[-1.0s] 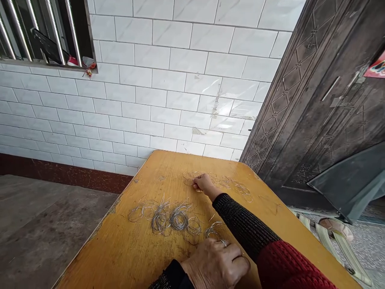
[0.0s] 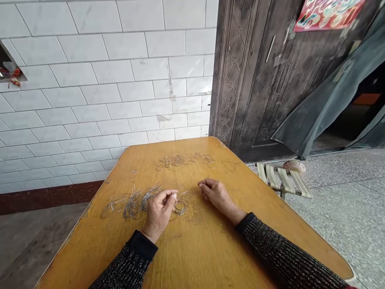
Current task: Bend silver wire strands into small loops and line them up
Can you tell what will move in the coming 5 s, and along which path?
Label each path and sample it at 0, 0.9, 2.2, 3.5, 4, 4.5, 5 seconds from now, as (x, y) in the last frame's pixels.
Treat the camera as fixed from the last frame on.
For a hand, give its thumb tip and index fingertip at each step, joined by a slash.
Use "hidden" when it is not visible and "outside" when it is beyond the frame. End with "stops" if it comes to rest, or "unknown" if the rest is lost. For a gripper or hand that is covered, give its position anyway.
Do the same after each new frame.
thin silver wire strand: hidden hidden (183, 205) (185, 200) (188, 200) (191, 196) (189, 201)
left hand: (175, 196)/(177, 195) (171, 195)/(173, 193) (177, 208)/(182, 198) (184, 192)/(188, 191) (190, 201)/(192, 204) (190, 201)/(191, 201) (189, 200)/(188, 202)
right hand: (200, 186)/(199, 192) (194, 196)/(192, 200) (191, 218)/(192, 222) (192, 197)/(187, 198) (193, 198)/(190, 199) (193, 190)/(195, 197) (191, 194)/(192, 199)

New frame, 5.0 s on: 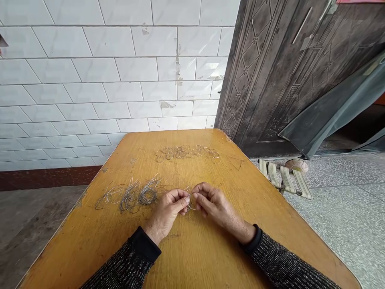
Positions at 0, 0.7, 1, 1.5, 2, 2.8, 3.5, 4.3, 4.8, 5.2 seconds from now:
left hand: (191, 199)/(190, 200) (190, 195)/(188, 202) (187, 193)/(187, 200) (185, 191)/(185, 200) (192, 201)/(188, 202) (181, 189)/(177, 190) (187, 193)/(186, 193) (190, 195)/(191, 189) (192, 197)/(192, 199) (190, 197)/(192, 198)

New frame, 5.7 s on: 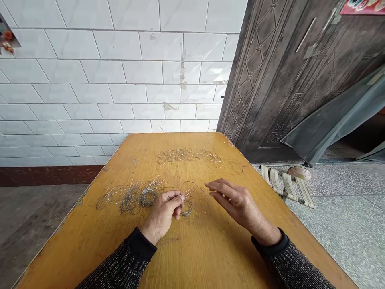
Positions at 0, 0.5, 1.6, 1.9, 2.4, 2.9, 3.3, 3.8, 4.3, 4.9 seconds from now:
thin silver wire strand: (190, 194) (195, 203) (197, 194) (198, 194) (194, 222) (190, 245) (191, 203) (194, 198) (192, 198) (195, 200)
left hand: (187, 197)/(186, 202) (191, 202)/(189, 212) (194, 205)/(194, 209) (194, 204)/(195, 213) (198, 216)/(198, 231) (192, 240)/(194, 249) (191, 205)/(191, 205) (190, 196)/(188, 195) (188, 194)/(186, 197) (185, 193)/(187, 198)
right hand: (214, 194)/(206, 187) (205, 209)/(205, 210) (221, 184)/(217, 189) (223, 181)/(220, 189) (211, 189)/(213, 195) (206, 226)/(208, 235) (205, 188)/(209, 195) (199, 190)/(201, 198) (196, 191)/(198, 200) (201, 189)/(202, 197)

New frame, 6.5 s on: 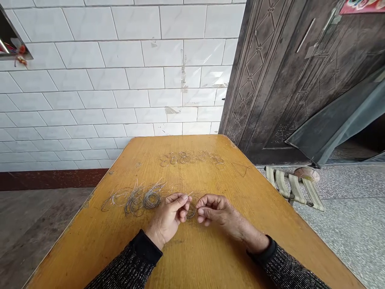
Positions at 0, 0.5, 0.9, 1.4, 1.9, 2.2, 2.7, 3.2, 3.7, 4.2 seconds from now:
left hand: (189, 197)/(190, 202) (198, 208)/(197, 216) (198, 208)/(195, 216) (199, 209)/(196, 212) (192, 197)/(194, 203) (194, 200)/(194, 210) (195, 200)/(194, 211) (197, 202)/(196, 211) (193, 199)/(191, 202) (189, 195)/(189, 196)
right hand: (197, 209)/(198, 210) (205, 197)/(200, 195) (200, 208)/(198, 206) (199, 206)/(200, 208) (197, 202)/(203, 211) (198, 200)/(203, 210) (197, 200)/(203, 210) (196, 204)/(203, 212) (195, 215)/(201, 221) (205, 196)/(203, 199)

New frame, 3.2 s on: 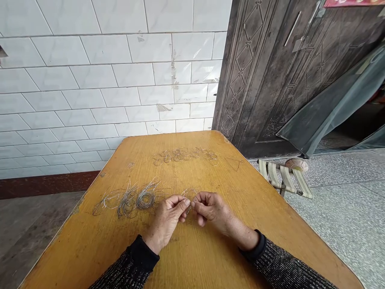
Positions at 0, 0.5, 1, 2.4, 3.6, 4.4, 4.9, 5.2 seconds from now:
thin silver wire strand: (189, 200) (187, 202) (190, 200) (187, 209) (190, 217) (192, 220) stops
left hand: (190, 200)/(190, 209) (185, 197)/(184, 201) (181, 194)/(182, 194) (189, 200)/(188, 208) (193, 208)/(191, 214) stops
right hand: (189, 202)/(197, 210) (189, 213)/(195, 218) (197, 194)/(196, 197) (192, 199)/(197, 207) (197, 196)/(202, 204) (198, 200)/(200, 203) (196, 201)/(195, 199) (197, 200)/(195, 199)

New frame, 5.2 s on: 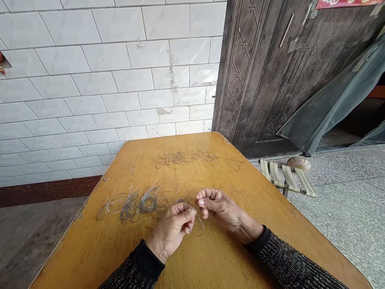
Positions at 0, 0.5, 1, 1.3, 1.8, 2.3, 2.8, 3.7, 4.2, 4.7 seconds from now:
thin silver wire strand: (197, 222) (190, 209) (191, 204) (181, 195) (151, 162) (158, 163) stops
thin silver wire strand: hidden hidden hidden hidden hidden hidden hidden hidden (181, 205) (182, 193)
left hand: (197, 211)/(193, 217) (189, 202)/(189, 197) (187, 201)/(188, 199) (173, 193)/(171, 192) (148, 156)/(148, 157) (156, 157)/(154, 157) (177, 183)/(178, 182) (173, 195)/(179, 198) (178, 199)/(180, 205) (174, 195)/(175, 201)
right hand: (199, 202)/(198, 201) (194, 205)/(199, 209) (196, 200)/(203, 207) (198, 194)/(203, 202) (197, 195)/(202, 201) (196, 197)/(202, 203) (202, 199)/(204, 204) (195, 197)/(195, 203) (194, 196)/(194, 198) (196, 203)/(201, 208)

